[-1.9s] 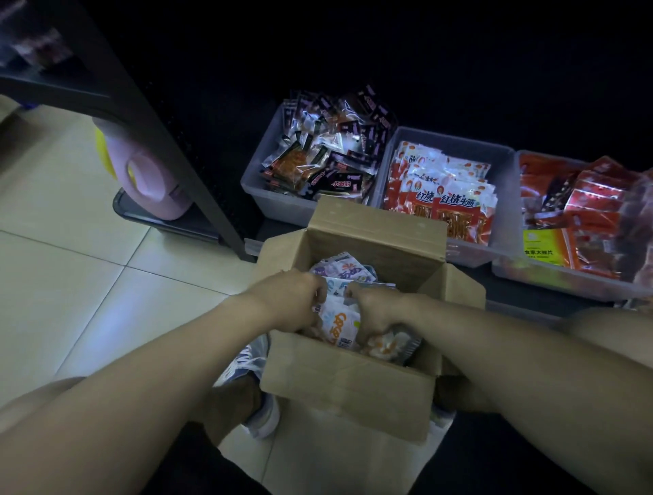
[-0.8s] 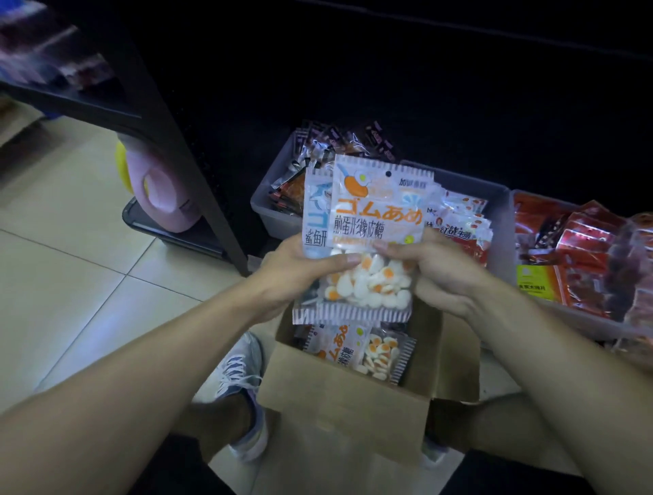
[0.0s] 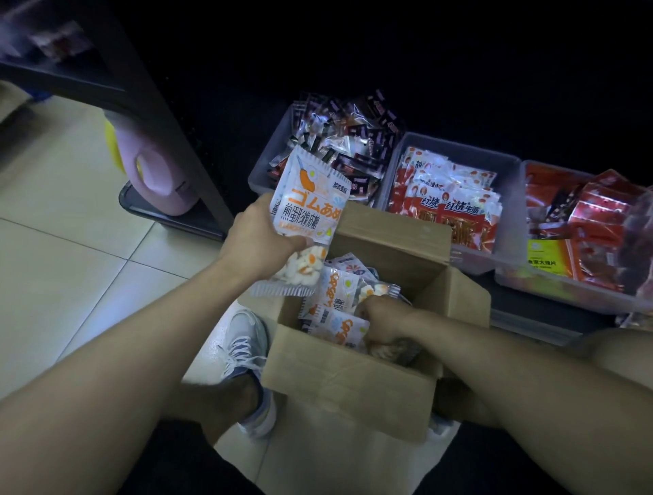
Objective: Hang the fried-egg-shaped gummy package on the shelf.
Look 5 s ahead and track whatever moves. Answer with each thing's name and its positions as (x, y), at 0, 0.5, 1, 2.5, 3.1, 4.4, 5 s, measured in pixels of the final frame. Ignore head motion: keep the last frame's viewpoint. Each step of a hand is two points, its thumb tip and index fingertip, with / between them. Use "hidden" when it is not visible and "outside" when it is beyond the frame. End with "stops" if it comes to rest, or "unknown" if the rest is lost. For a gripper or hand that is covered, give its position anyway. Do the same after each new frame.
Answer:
fried-egg gummy packet: (352, 334) (346, 318) (336, 326) (424, 158) (382, 169) (353, 160) outside
fried-egg gummy packet: hidden hidden hidden (363, 177) (314, 203) (313, 221) (316, 164)
fried-egg gummy packet: hidden hidden hidden hidden hidden (265, 124) (220, 92)
left hand: (309, 241)/(290, 209) (303, 239)/(285, 209) (302, 239)/(282, 209) (322, 175)/(320, 172) (305, 161)/(310, 177) (310, 169)/(286, 148) (296, 134)/(287, 120)
right hand: (365, 339)/(361, 319) (355, 325)/(356, 283) (347, 344)/(346, 310) (415, 168)/(409, 171) (378, 173)/(381, 164) (357, 163)/(350, 175) outside/(381, 14)

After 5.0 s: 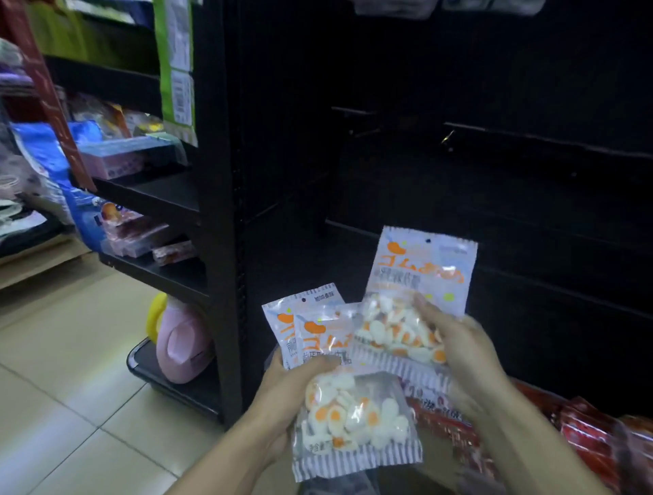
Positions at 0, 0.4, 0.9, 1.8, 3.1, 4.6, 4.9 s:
fried-egg gummy packet: (413, 303) (354, 187) (347, 206) (346, 195) (373, 185) hidden hidden
fried-egg gummy packet: (352, 390) (354, 368) (357, 371) (362, 366) (384, 375) (345, 195) (350, 191)
fried-egg gummy packet: (291, 327) (288, 316) (290, 315) (291, 317) (314, 323) (339, 346) (343, 345)
left hand: (343, 369)/(330, 346) (345, 350)/(323, 329) (348, 354)/(326, 334) (349, 356)/(326, 336) (373, 353)/(339, 338) (352, 350)/(321, 331) (353, 351)/(324, 331)
right hand: (407, 298)/(402, 304) (359, 174)/(354, 180) (353, 192)/(349, 196) (353, 183)/(349, 188) (373, 370)/(382, 341) (358, 175)/(351, 182) (363, 176)/(358, 180)

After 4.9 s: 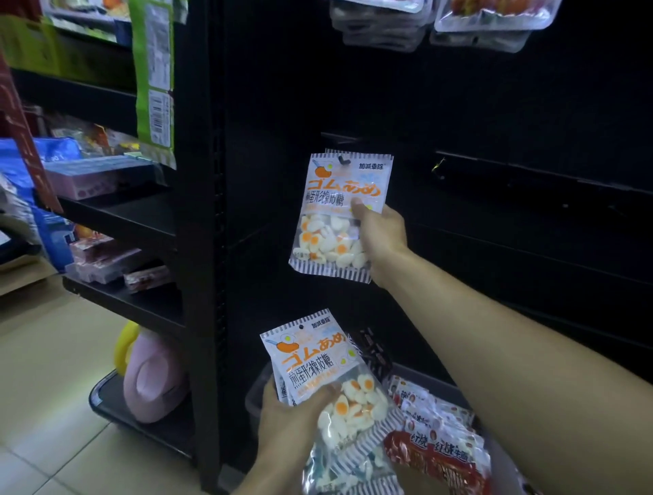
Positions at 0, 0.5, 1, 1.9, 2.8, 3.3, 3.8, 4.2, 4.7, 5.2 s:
fried-egg gummy packet: (340, 216) (353, 206) (359, 206) (359, 206) hidden hidden hidden hidden hidden hidden
fried-egg gummy packet: (332, 383) (325, 382) (338, 405) (351, 260) (337, 215) (336, 222) (339, 216) (336, 218) (346, 210) (353, 202)
blue shark gummy packet: (347, 470) (341, 463) outside (331, 413) (332, 411) (324, 409) (330, 408) (331, 409) (335, 406) (329, 403)
left hand: (344, 390)/(311, 366) (336, 385)/(308, 364) (354, 398)/(331, 390) (336, 383)/(306, 368) (333, 378)/(303, 367) (328, 374)/(298, 363) (333, 375)/(303, 365) (334, 374)/(304, 363) stops
right hand: (353, 201)/(347, 205) (369, 236)/(379, 239) (354, 400)/(358, 394) (378, 274)/(371, 272) (359, 225)/(352, 224) (353, 232)/(347, 233) (359, 228)/(351, 227) (357, 230)/(348, 231) (361, 215)/(356, 219) (359, 327)/(369, 317)

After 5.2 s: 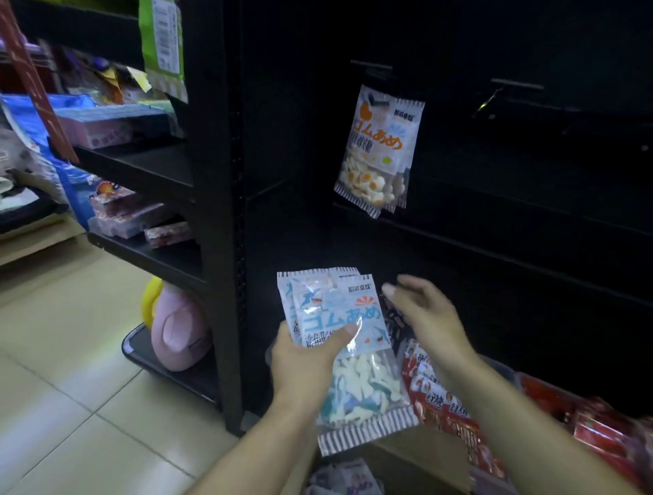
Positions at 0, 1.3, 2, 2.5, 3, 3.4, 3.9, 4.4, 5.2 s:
fried-egg gummy packet: hidden (389, 355) (392, 356) (390, 341) (392, 338) (417, 288) (361, 163) (357, 170) (378, 155)
blue shark gummy packet: (352, 359) (470, 208) (460, 199) (465, 175) (459, 167) stops
blue shark gummy packet: (288, 296) (332, 320) (332, 322) (329, 305) (328, 306) (337, 339) (331, 335) (330, 336) (342, 323)
left hand: (358, 328)/(326, 316) (375, 343)/(359, 322) (375, 350)/(358, 331) (373, 330)/(357, 313) (377, 332)/(357, 310) (337, 321)/(331, 316) (325, 316)/(319, 309) (324, 316)/(314, 308) (338, 307)/(332, 293)
right hand: (383, 285)/(393, 276) (486, 225)/(493, 206) (477, 210)/(479, 202) (477, 182)/(471, 187) (399, 339)/(402, 327) (429, 291)/(429, 283) (378, 149)/(401, 150) (369, 166)/(370, 168) (383, 251)/(393, 253)

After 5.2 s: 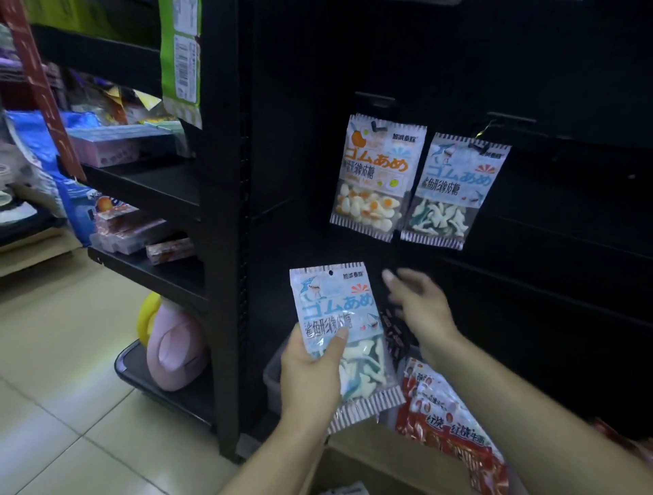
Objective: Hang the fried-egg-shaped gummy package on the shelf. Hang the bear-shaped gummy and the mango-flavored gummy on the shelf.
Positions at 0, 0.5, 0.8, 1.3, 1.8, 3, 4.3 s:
blue shark gummy packet: (345, 342) (408, 322) (481, 241) (489, 221) (473, 210) hidden (447, 249)
left hand: (341, 326)/(335, 312) (400, 340)/(374, 317) (438, 301)/(409, 245) (449, 286)/(416, 224) (448, 299)/(413, 237) outside outside/(328, 396)
right hand: (385, 270)/(394, 272) (428, 332)/(434, 330) (494, 256)/(522, 235) (499, 234)/(524, 214) (478, 220)/(497, 208) outside outside

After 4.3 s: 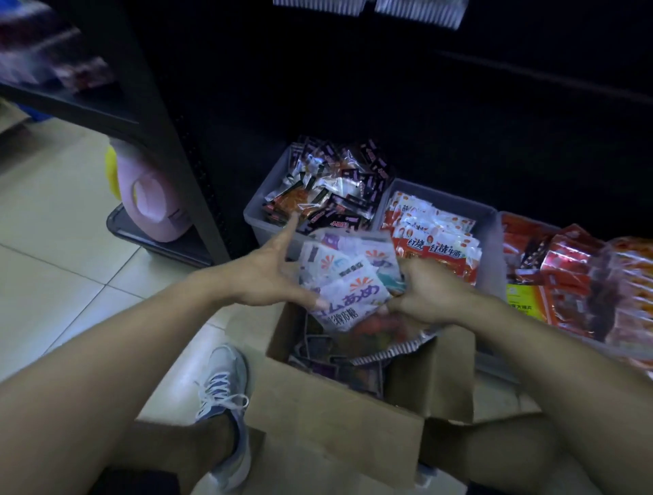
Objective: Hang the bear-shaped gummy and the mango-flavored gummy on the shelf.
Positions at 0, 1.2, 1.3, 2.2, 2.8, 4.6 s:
bunch of packets with bear gummies: (362, 298) (355, 272) (356, 269) (330, 218) (328, 187) hidden
mango gummy pouch: hidden (419, 318) (421, 310) (380, 227) (441, 168) hidden
left hand: (323, 306)/(296, 214) (354, 272)/(348, 265) (346, 266)/(348, 255) (328, 214)/(309, 214) (323, 194)/(304, 192) unknown
right hand: (376, 311)/(382, 291) (375, 279)/(362, 250) (372, 272)/(368, 235) (397, 207)/(420, 206) (452, 179)/(452, 167) unknown

